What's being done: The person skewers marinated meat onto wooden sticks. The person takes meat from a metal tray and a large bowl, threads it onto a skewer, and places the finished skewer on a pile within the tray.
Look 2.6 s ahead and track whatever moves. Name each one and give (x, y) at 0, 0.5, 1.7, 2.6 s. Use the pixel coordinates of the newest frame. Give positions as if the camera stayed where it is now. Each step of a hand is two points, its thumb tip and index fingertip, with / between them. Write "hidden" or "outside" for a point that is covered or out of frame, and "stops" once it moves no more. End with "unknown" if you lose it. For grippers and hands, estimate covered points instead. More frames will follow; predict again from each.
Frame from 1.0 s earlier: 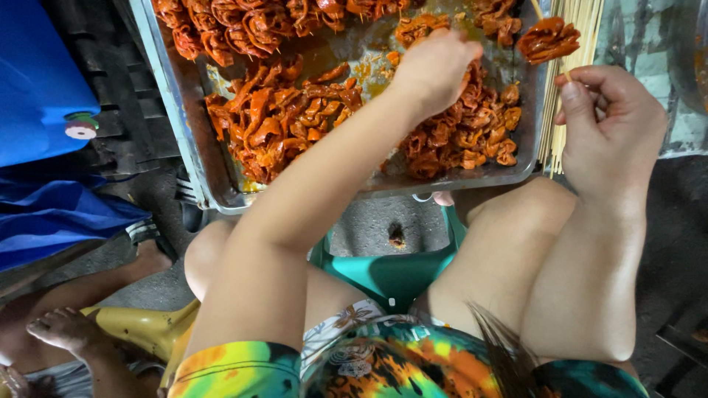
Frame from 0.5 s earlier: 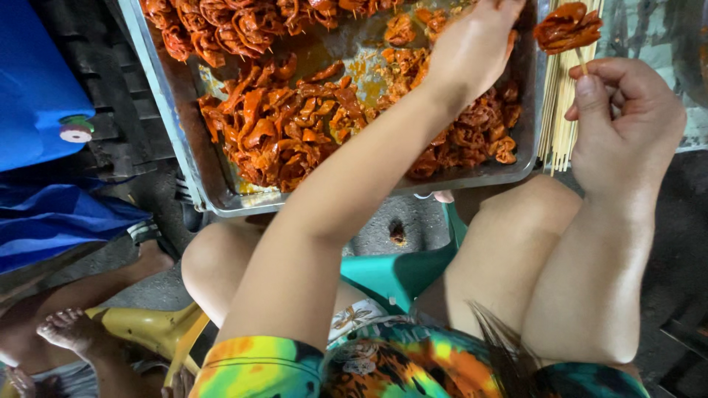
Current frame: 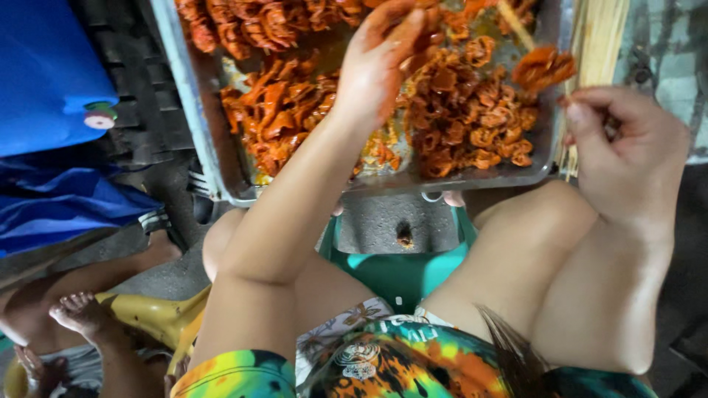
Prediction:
wooden skewer with marinated meat: (542, 69) (477, 89) (567, 51) (471, 95)
piece of orange marinated meat: (420, 24) (362, 30) (472, 43) (361, 35)
left hand: (416, 20)/(419, 5) (342, 28)/(343, 23) (457, 44)/(467, 22) (350, 42)/(350, 16)
right hand: (573, 105)/(573, 99) (516, 117)/(517, 115) (586, 95)/(585, 93) (509, 127)/(508, 118)

